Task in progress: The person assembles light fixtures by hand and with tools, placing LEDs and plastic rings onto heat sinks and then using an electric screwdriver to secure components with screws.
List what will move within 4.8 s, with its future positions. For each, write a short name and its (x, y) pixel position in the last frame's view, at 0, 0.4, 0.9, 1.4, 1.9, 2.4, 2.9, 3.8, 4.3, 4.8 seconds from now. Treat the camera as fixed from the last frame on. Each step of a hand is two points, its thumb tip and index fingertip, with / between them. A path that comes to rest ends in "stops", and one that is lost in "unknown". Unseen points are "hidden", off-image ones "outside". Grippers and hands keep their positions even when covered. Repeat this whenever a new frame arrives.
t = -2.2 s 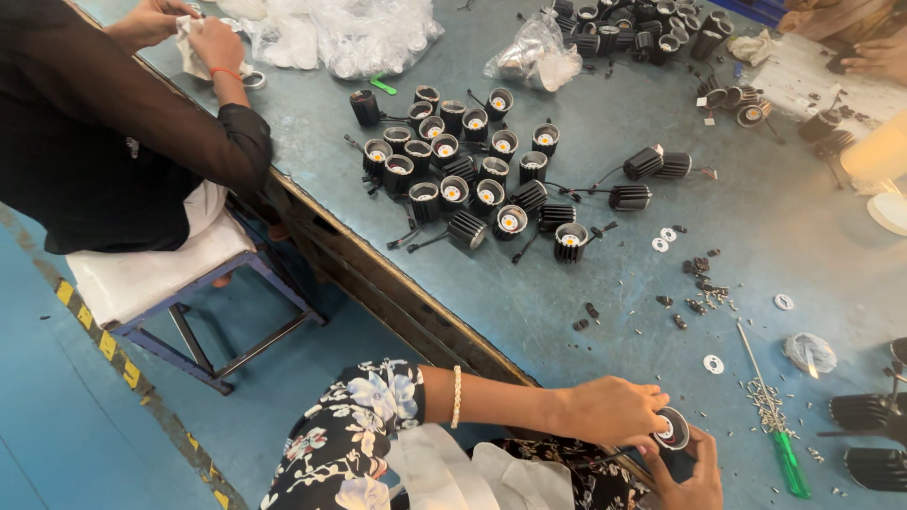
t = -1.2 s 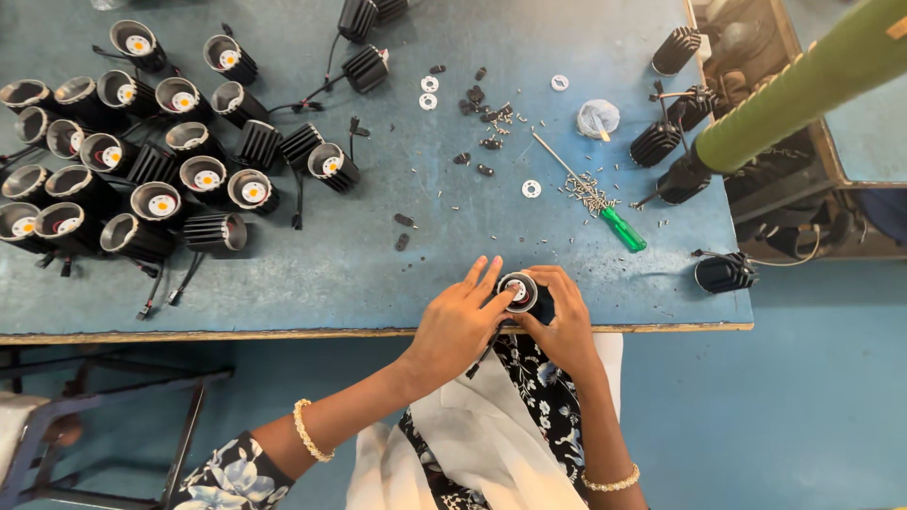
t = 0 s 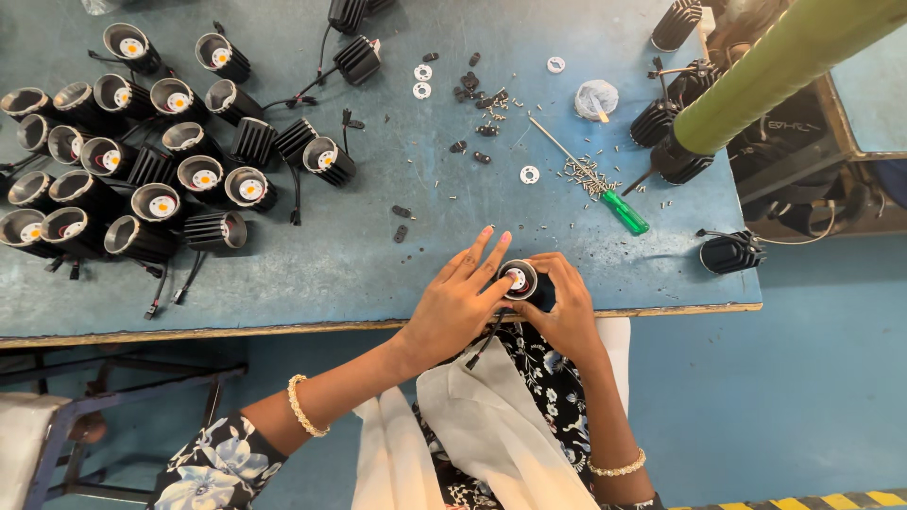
black finned LED heat sink housing: (524, 283) (522, 284) (523, 284) (521, 279) (511, 282) (512, 290) (508, 286) stops
green electric screwdriver: (765, 71) (765, 71) (765, 71) (765, 71) (765, 71) (765, 71) (765, 71) (765, 71) outside (772, 133)
right hand: (509, 303)/(525, 269) (512, 304)/(524, 270) (519, 305)/(524, 270) (518, 302)/(522, 268) (511, 146)/(506, 137) (505, 127)/(508, 120) (553, 189)/(549, 180) (631, 188)/(641, 184) (664, 201)/(668, 157) (767, 175)/(709, 117)

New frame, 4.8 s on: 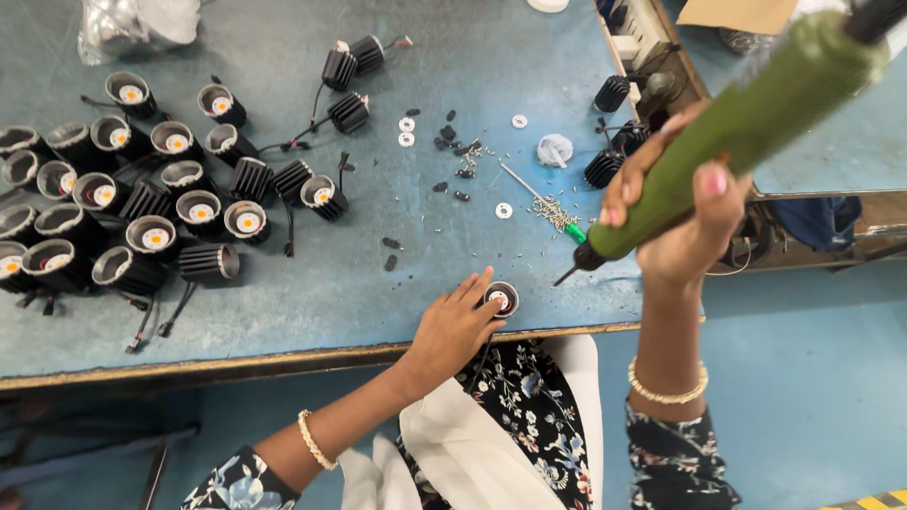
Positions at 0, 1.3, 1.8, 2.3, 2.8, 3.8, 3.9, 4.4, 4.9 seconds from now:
black finned LED heat sink housing: (499, 300) (499, 297) (499, 291) (494, 281) (502, 281) stops
green electric screwdriver: (716, 149) (590, 196) (616, 199) (760, 185) (767, 259) (828, 290) (825, 293) (814, 281) (806, 278)
left hand: (501, 324)/(496, 301) (504, 321)/(497, 297) (502, 317)/(499, 292) (497, 304)/(499, 269) (460, 164)/(453, 159) (521, 332)/(500, 312) (523, 334)/(503, 313) (525, 340)/(509, 318) (538, 339)/(524, 313)
right hand: (714, 179)/(668, 149) (585, 226)/(568, 194) (610, 228)/(587, 199) (764, 219)/(693, 183) (736, 287)/(685, 247) (881, 344)/(751, 266) (873, 349)/(743, 269) (845, 336)/(725, 256) (803, 318)/(706, 257)

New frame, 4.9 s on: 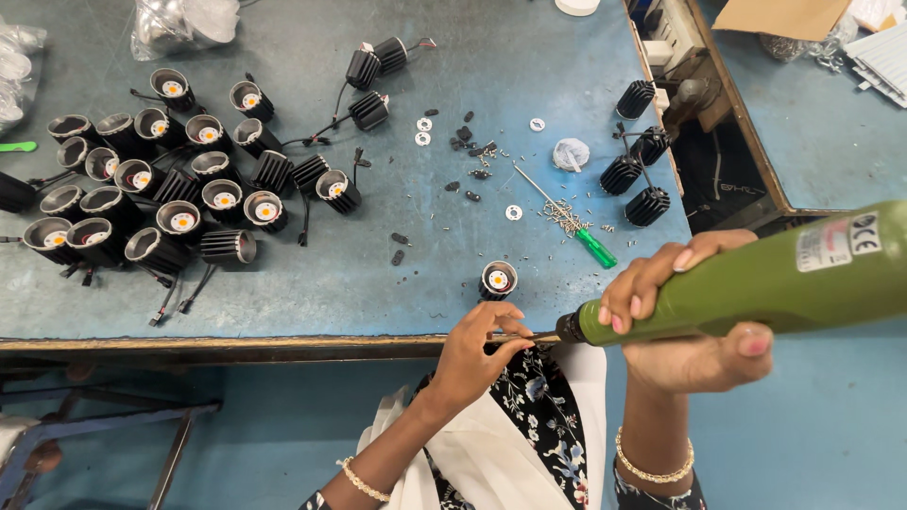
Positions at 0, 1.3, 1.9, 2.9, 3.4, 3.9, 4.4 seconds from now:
green electric screwdriver: (751, 286) (743, 272) (727, 247) (632, 218) (597, 207) stops
left hand: (528, 342)/(516, 315) (501, 302)/(498, 240) (495, 322)/(494, 292) (500, 319)/(495, 298) stops
right hand: (771, 330)/(686, 265) (746, 301)/(691, 254) (732, 288)/(667, 233) (613, 246)/(596, 207) (574, 237)/(562, 202) (578, 233)/(562, 201) (581, 240)/(564, 204)

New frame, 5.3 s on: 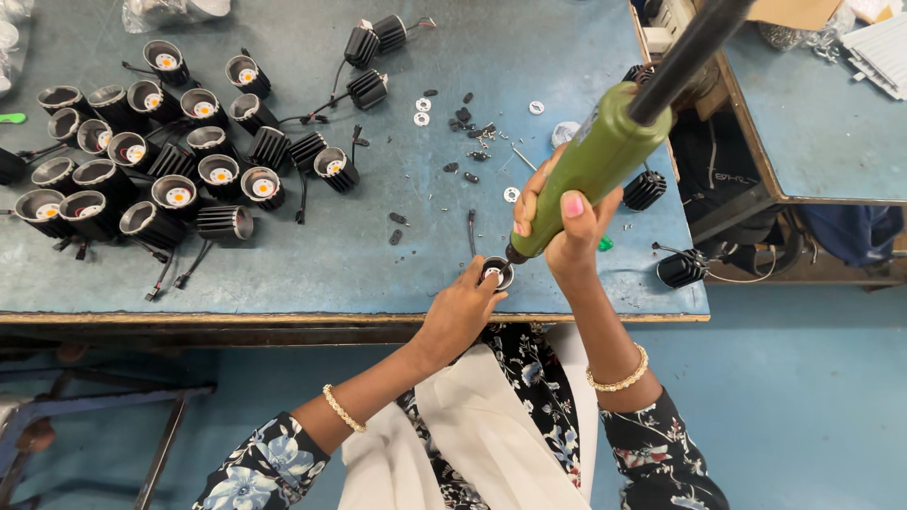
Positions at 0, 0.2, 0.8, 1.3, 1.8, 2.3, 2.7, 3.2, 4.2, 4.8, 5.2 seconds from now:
green electric screwdriver: (588, 173) (586, 170) (579, 167) (569, 167) (572, 164) (588, 174) (589, 175) (585, 170) (584, 167) (567, 156) (560, 157)
right hand: (571, 194)/(551, 180) (566, 191)/(546, 182) (564, 189)/(538, 180) (552, 188)/(533, 175) (556, 184)/(534, 177) (568, 200)/(542, 194) (572, 200)/(546, 191) (570, 193)/(541, 186) (569, 189)/(543, 178) (558, 168)/(530, 173) (549, 173)/(522, 181)

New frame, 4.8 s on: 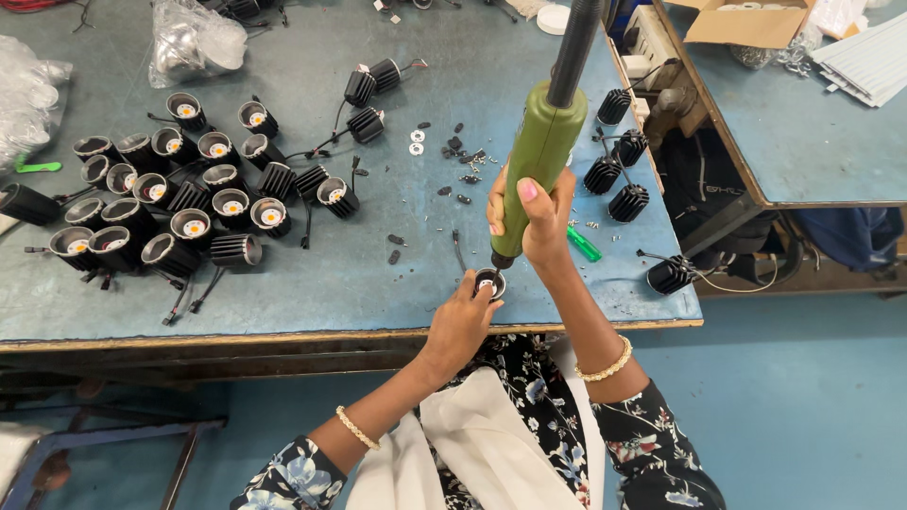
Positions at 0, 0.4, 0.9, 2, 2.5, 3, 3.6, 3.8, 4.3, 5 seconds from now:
green electric screwdriver: (536, 170) (529, 171) (535, 174) (557, 186) (548, 177) (562, 168) (576, 169) (576, 169) (585, 178) (579, 177)
left hand: (499, 305)/(486, 289) (499, 302)/(486, 287) (497, 306)/(486, 291) (501, 306)/(489, 295) (501, 305)/(488, 294) (497, 309)/(488, 289) (505, 310)/(479, 262) (505, 309)/(483, 265) (504, 308)/(492, 276) (503, 309)/(492, 277)
right hand: (526, 181)/(506, 188) (518, 186)/(500, 196) (523, 189)/(505, 200) (540, 204)/(522, 199) (536, 192)/(515, 193) (552, 184)/(527, 179) (558, 187)/(534, 175) (556, 186)/(533, 177) (570, 201)/(537, 183) (512, 187)/(524, 195)

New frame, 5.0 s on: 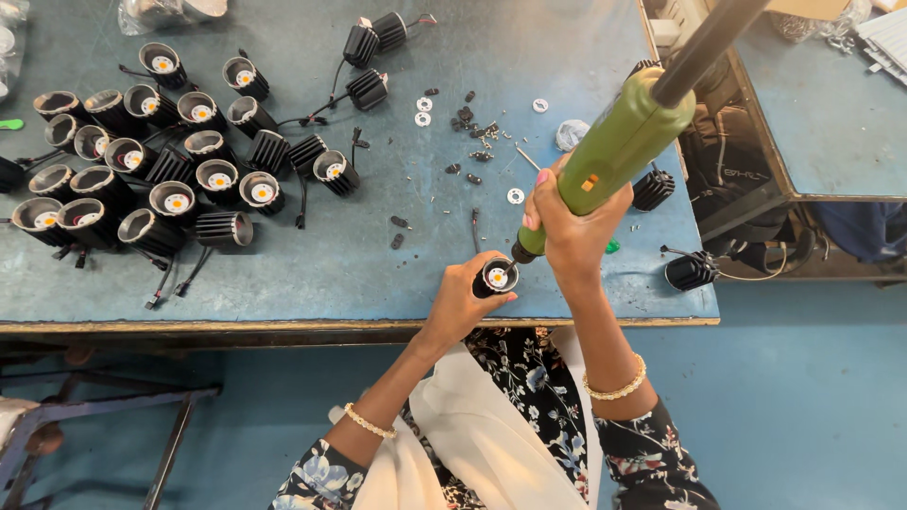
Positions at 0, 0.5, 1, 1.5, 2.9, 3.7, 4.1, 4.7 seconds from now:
green electric screwdriver: (609, 159) (634, 164) (610, 173) (574, 166) (786, 78) stops
right hand: (543, 171)/(558, 180) (547, 188)/(575, 168) (530, 193)/(556, 175) (508, 199)/(555, 163) (563, 266)/(575, 251) (507, 268)/(511, 252) (508, 268)/(511, 264) (516, 299)/(523, 295)

